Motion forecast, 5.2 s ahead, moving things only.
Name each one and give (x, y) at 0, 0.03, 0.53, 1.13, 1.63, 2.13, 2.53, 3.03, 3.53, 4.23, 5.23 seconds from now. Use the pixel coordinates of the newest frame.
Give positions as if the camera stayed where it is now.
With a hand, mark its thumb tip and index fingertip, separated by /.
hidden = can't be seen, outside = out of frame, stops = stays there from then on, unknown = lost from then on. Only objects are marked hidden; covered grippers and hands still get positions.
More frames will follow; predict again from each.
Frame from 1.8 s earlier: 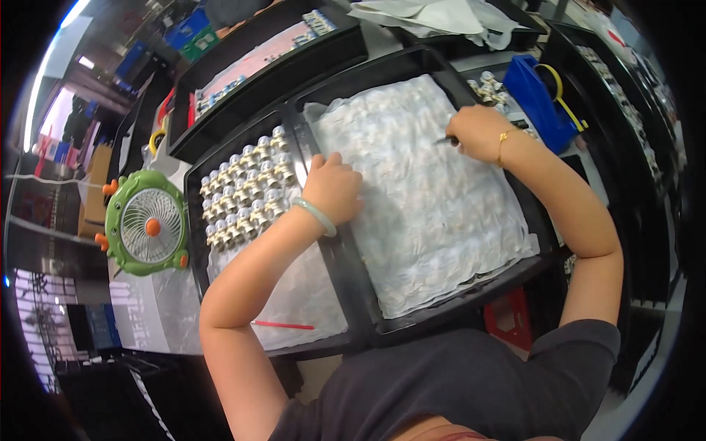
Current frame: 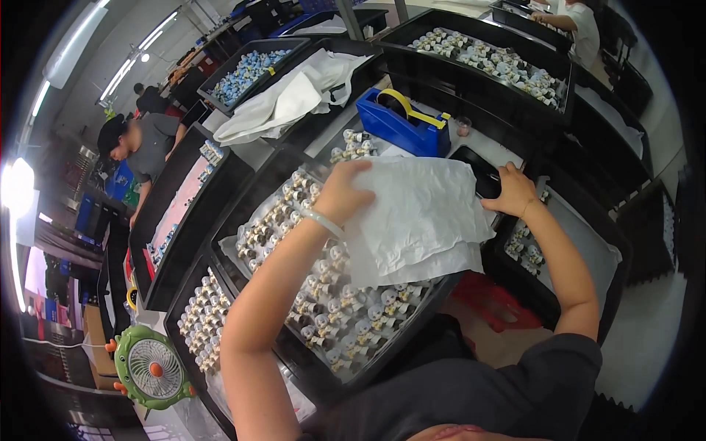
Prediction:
white paper sheet: (419, 218) (423, 217) (467, 190) (429, 192) stops
black smartphone: (479, 172) (479, 173) (539, 156) (480, 182) (457, 177) stops
black craft knife: hidden hidden (572, 218) (521, 293) outside (215, 408) outside (318, 334) (324, 307) (321, 307) (335, 318)
white and gold figurine: hidden hidden hidden hidden hidden hidden (205, 283) (219, 356) (225, 356) (202, 338) (236, 321)
left hand: (369, 200)/(367, 170) (373, 198)/(372, 168) (429, 186)/(408, 157) (254, 206)/(256, 202) (249, 234)/(239, 233) (255, 248)/(233, 231) (205, 290)/(203, 269) (242, 361)/(204, 330) (250, 359)/(212, 343) (212, 347)/(196, 326) (249, 245)/(251, 229)
right hand: (488, 204)/(503, 176) (488, 203)/(504, 175) (556, 177)/(538, 171) (489, 198)/(499, 169) outside (224, 440)/(205, 420) outside (324, 347)/(318, 336) (326, 326)/(322, 322) (322, 326)/(320, 320) (337, 334)/(331, 321)

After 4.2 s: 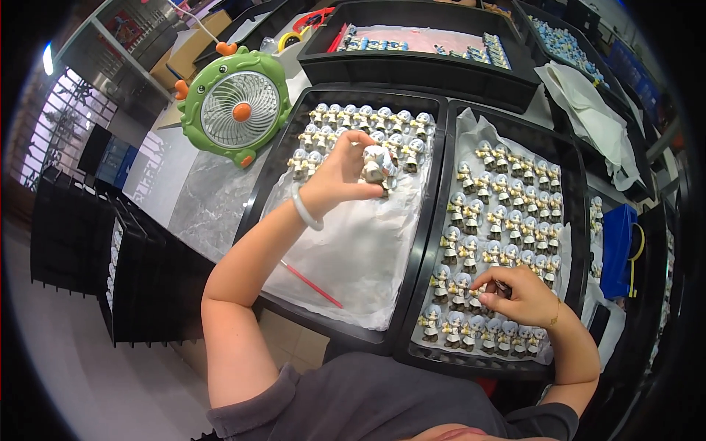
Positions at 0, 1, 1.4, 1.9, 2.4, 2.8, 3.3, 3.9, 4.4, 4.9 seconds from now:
black craft knife: (499, 289) (486, 303) (479, 296) (486, 292) (495, 288) (502, 280) (505, 286) (499, 291) (488, 295) (476, 289)
white and gold figurine: (377, 165) (405, 185) stops
white and gold figurine: (485, 153) hidden hidden (442, 149) (389, 200) (387, 210) (280, 125) (289, 186) stops
left hand: (375, 186)/(375, 144) (481, 153)/(492, 146) (474, 156)/(474, 141) (434, 161)/(450, 121) (387, 241)/(397, 169) (394, 237)/(391, 184) (293, 141)/(286, 108) (273, 208)/(293, 178) (421, 182)/(441, 170) (504, 175)/(503, 148)
right hand: (482, 301)/(479, 291) (475, 316)/(476, 297) (470, 310)/(471, 291) (477, 307)/(477, 287) (482, 301)/(482, 284) (491, 289)/(487, 253) (493, 294)/(485, 264) (486, 303)/(482, 277) (479, 305)/(477, 285) (470, 301)/(467, 283)

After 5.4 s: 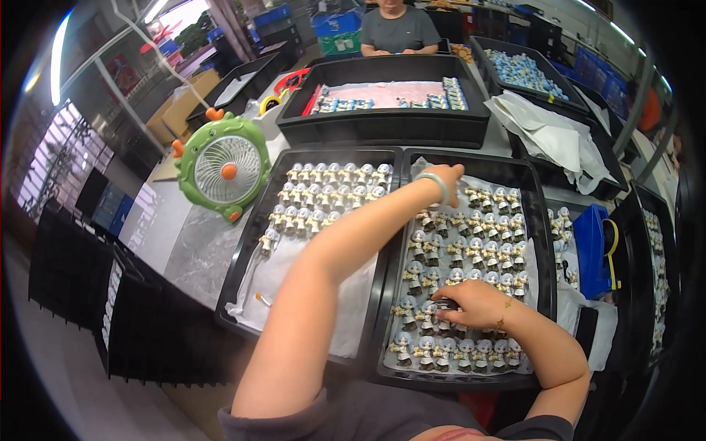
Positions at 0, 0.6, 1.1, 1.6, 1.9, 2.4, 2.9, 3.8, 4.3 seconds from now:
black craft knife: (447, 304) (450, 312) (447, 313) (449, 313) (449, 315) (443, 319) (425, 322) (430, 311) (446, 311)
white and gold figurine: (440, 198) (367, 211) (361, 237) (285, 203) (275, 241) (276, 247) hidden hidden (279, 244)
white and gold figurine: (473, 196) (473, 196) (473, 196) (473, 196) (473, 196) (473, 196) (473, 196) (444, 187) (367, 254)
left hand: (453, 206)/(457, 178) (354, 243)/(367, 182) (365, 262)/(364, 216) (290, 225)/(288, 182) (273, 261)/(280, 229) (266, 259)/(279, 236) (430, 205)/(437, 202) (450, 188)/(451, 170) (364, 291)/(373, 224)
right hand: (439, 314)/(437, 300) (442, 321)/(437, 301) (439, 322)/(438, 307) (442, 325)/(440, 308) (441, 326)/(441, 309) (438, 330)/(441, 317) (430, 334)/(438, 320) (430, 324)/(437, 311) (442, 321)/(446, 309)

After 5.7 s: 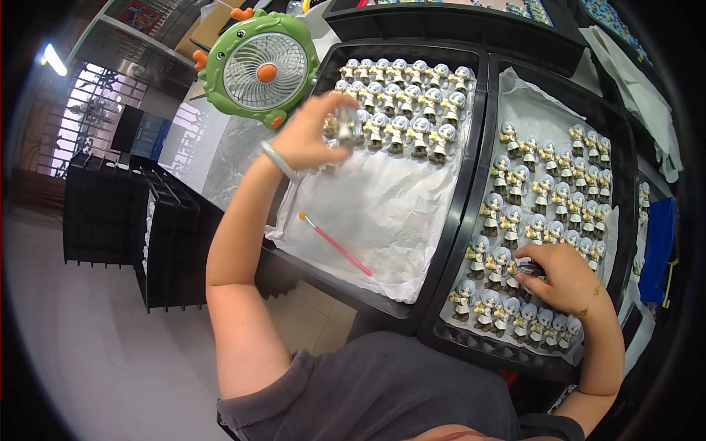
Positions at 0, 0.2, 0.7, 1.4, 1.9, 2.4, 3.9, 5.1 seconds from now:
black craft knife: (531, 267) (529, 267) (514, 279) (520, 271) (521, 274) (528, 267) (526, 265) (528, 261)
white and gold figurine: (345, 127) (345, 159) stops
white and gold figurine: (577, 139) (577, 139) (577, 139) (575, 132) (528, 99) (426, 155) (369, 160) (371, 170)
left hand: (346, 153)/(353, 110) (341, 180)/(352, 142) (343, 171)/(362, 133) (573, 138)/(575, 125) (527, 134)/(535, 76) (427, 192)/(439, 127) (368, 184)/(379, 146) (377, 195)/(374, 158)
right hand: (522, 279)/(524, 261) (521, 279)/(523, 261) (508, 292)/(517, 277) (511, 282)/(516, 267) (511, 289)/(514, 270) (517, 280)/(520, 263) stops

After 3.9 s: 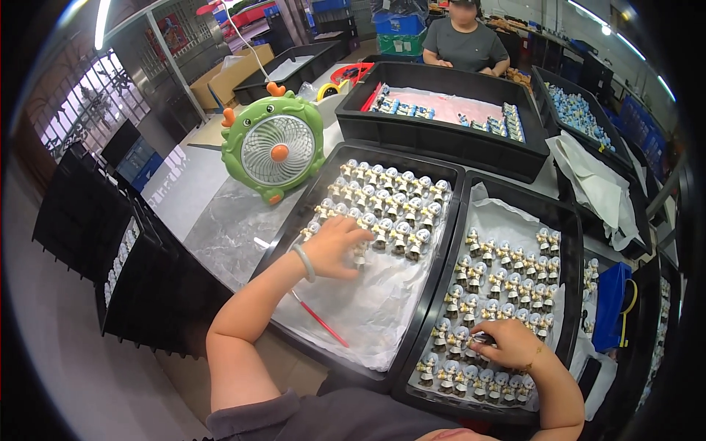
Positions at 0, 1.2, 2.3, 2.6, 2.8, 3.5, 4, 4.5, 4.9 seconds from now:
black craft knife: (483, 338) (485, 336) (527, 287) (522, 293) (513, 311) (518, 315) (516, 311) stops
white and gold figurine: (360, 252) (359, 261) (503, 290) (496, 296) (492, 304) (503, 316) (501, 306) stops
left hand: (355, 272)/(369, 242) (360, 282)/(362, 251) (493, 312)/(506, 278) (494, 271)/(506, 300) (488, 267)/(495, 310) (482, 346)/(504, 298) (488, 345)/(498, 288) (489, 339)/(497, 287) (490, 338)/(498, 287)
right hand: (475, 348)/(476, 335) (476, 348)/(478, 335) (521, 289)/(521, 285) (517, 298)/(520, 291) (498, 313)/(512, 309) (500, 318)/(516, 315) (499, 321)/(517, 312) (499, 321)/(520, 319) (499, 319)/(520, 317)

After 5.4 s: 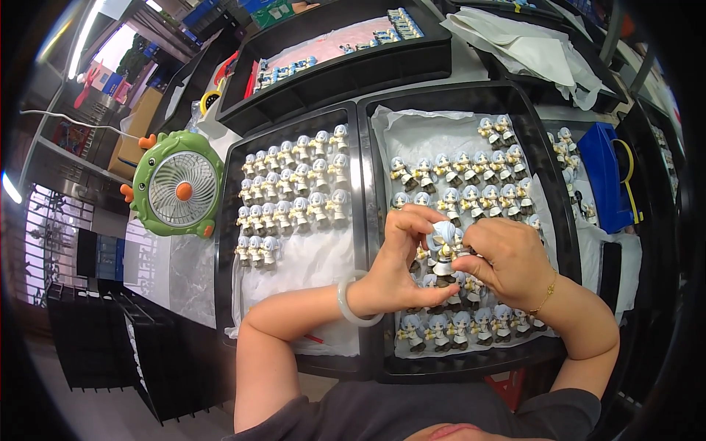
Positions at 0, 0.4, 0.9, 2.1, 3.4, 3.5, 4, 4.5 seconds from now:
black craft knife: (466, 249) (468, 244) (470, 242) (486, 239) hidden hidden hidden (497, 235)
white and gold figurine: (445, 252) (446, 248) (444, 247) (448, 233) hidden hidden hidden hidden
left hand: (454, 289)/(433, 231) (455, 286)/(434, 227) (456, 283)/(435, 224) (462, 269)/(431, 209) (464, 303)/(466, 292) (462, 304)/(465, 292) (459, 292)/(461, 281) (495, 126)/(495, 119)
right hand: (452, 268)/(479, 252) (453, 265)/(480, 249) (457, 260)/(464, 240) (455, 249)/(477, 244) unknown

